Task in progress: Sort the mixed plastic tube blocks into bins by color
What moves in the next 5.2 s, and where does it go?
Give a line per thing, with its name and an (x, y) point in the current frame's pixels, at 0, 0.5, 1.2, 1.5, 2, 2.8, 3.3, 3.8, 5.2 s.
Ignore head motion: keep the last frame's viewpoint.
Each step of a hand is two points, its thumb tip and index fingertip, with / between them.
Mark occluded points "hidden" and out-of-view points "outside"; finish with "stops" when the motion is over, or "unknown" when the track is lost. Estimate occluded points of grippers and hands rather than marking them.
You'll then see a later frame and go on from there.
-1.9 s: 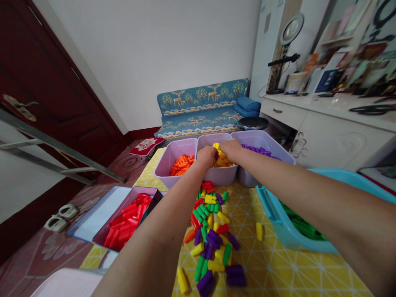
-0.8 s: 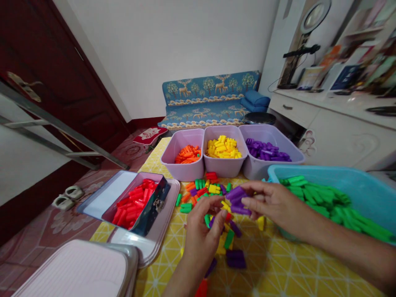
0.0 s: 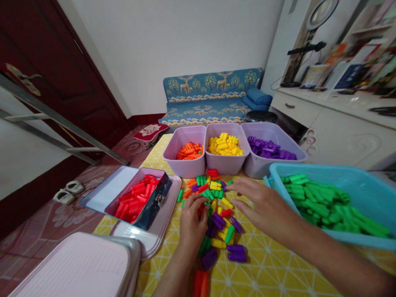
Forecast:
red tube block: hidden hidden hidden hidden (207, 198) (206, 200) (167, 178) hidden hidden
left hand: (206, 205)/(211, 201) (205, 204)/(210, 201) (202, 204)/(205, 190) (210, 206)/(214, 193) (205, 207)/(208, 193) (206, 203)/(209, 198) (167, 184)/(168, 180) (152, 182)/(158, 174) (152, 183)/(156, 171)
right hand: (234, 197)/(224, 189) (209, 184)/(208, 171) (220, 191)/(218, 190) (222, 199)/(217, 195) (221, 196)/(221, 194) (220, 196)/(220, 193) (221, 196)/(221, 193) (224, 193)/(222, 191) (223, 194)/(219, 195)

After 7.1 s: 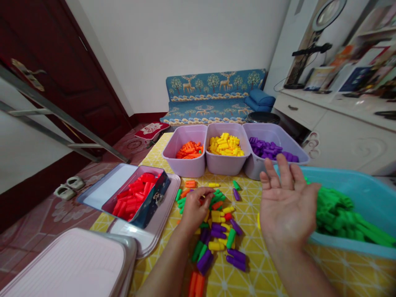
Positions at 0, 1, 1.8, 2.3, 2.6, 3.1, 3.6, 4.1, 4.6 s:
purple tube block pair: hidden (236, 227) (229, 192) (250, 166) hidden hidden hidden hidden hidden
left hand: (212, 194)/(216, 193) (207, 202)/(216, 201) (207, 198)/(214, 195) (207, 198)/(215, 195) (207, 198)/(215, 195) (207, 198)/(214, 195) (208, 198)/(214, 195) (202, 193)/(208, 187) (215, 270)/(204, 224)
right hand: (316, 184)/(292, 164) (242, 231)/(236, 227) (227, 188)/(227, 188) (247, 171)/(243, 169) (253, 170)/(252, 158) (234, 187)/(237, 177) (227, 190)/(228, 182) (229, 190)/(225, 191) (218, 199)/(214, 189)

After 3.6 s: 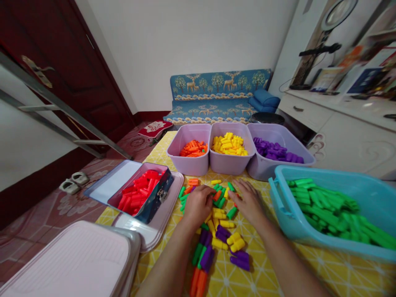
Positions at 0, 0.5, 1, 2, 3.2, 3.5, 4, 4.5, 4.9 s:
orange tube block bunch: hidden hidden hidden hidden (205, 187) (214, 190) (220, 190) (219, 191) (211, 194)
left hand: (210, 197)/(217, 194) (206, 191)/(212, 185) (217, 267)/(207, 221) (216, 196)/(214, 186) (202, 182)/(201, 178) (211, 184)/(209, 180) (217, 185)/(224, 184) (219, 191)/(220, 181) (218, 189)/(216, 182)
right hand: (230, 189)/(231, 181) (232, 189)/(228, 190) (221, 197)/(217, 187) (225, 198)/(221, 190) (228, 192)/(224, 185) (221, 193)/(219, 184) (221, 193)/(225, 184) (226, 190)/(229, 185) (238, 189)/(229, 184)

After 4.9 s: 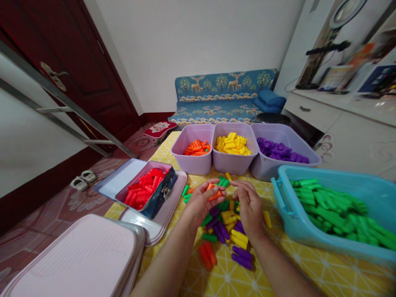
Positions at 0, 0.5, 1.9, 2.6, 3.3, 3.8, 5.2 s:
orange tube block bunch: (213, 192) (201, 145) hidden hidden hidden hidden hidden
green tube block bunch: hidden hidden hidden (218, 199) (220, 196) (268, 165) hidden
green tube block: (187, 198) (187, 198) (187, 198) (193, 198) (210, 182) (214, 184) hidden
left hand: (220, 188)/(219, 181) (207, 141)/(203, 130) (213, 206)/(225, 202) (189, 202)/(197, 190) (214, 181)/(212, 177) (216, 190)/(215, 176) (196, 174)/(216, 176)
right hand: (240, 187)/(231, 183) (244, 186)/(235, 184) (224, 196)/(218, 194) (224, 195)/(219, 195) (221, 200)/(219, 191) (271, 172)/(273, 167) (324, 172)/(292, 162)

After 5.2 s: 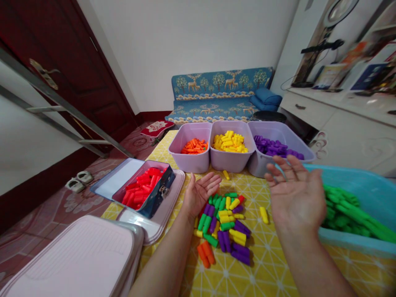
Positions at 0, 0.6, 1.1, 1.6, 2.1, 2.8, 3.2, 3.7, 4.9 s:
green tube block bunch: (217, 202) (214, 200) (216, 199) (221, 192) (229, 187) (317, 167) hidden hidden hidden
left hand: (194, 172)/(214, 174) (215, 209)/(220, 195) (214, 211)/(227, 193) (216, 192)/(217, 184) (219, 199)/(219, 193) (215, 192)/(217, 189) (202, 188)/(207, 180) (209, 192)/(210, 186) (204, 180)/(207, 185)
right hand: (318, 168)/(288, 158) (225, 200)/(223, 194) unknown

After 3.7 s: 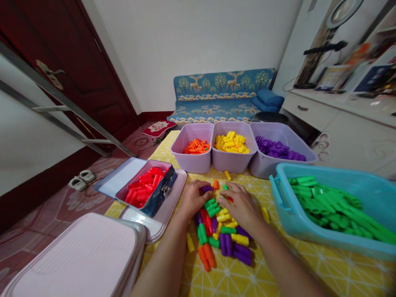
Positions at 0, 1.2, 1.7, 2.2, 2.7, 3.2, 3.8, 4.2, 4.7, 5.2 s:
purple tube block bunch: (206, 189) (208, 188) (213, 192) (223, 196) (234, 189) (278, 150) hidden hidden hidden hidden
small red tube block: (248, 191) (248, 191) (248, 191) (248, 191) (248, 191) (248, 191) (248, 191) (243, 189) (232, 190) (226, 184)
left hand: (211, 192)/(212, 186) (206, 180)/(209, 184) (211, 181)/(213, 184) (217, 188)/(217, 188) (216, 186)/(218, 189) (218, 188)/(219, 190) (218, 190)/(219, 190) (221, 194)/(220, 188) (225, 196)/(223, 185) (224, 189)/(224, 182)
right hand: (220, 198)/(220, 194) (222, 192)/(220, 188) (212, 198)/(212, 195) (221, 188)/(220, 190) (235, 182)/(233, 177) (293, 143)/(287, 133) (253, 162)/(249, 154) (244, 192)/(240, 185) (235, 192)/(231, 187) (227, 186)/(223, 181)

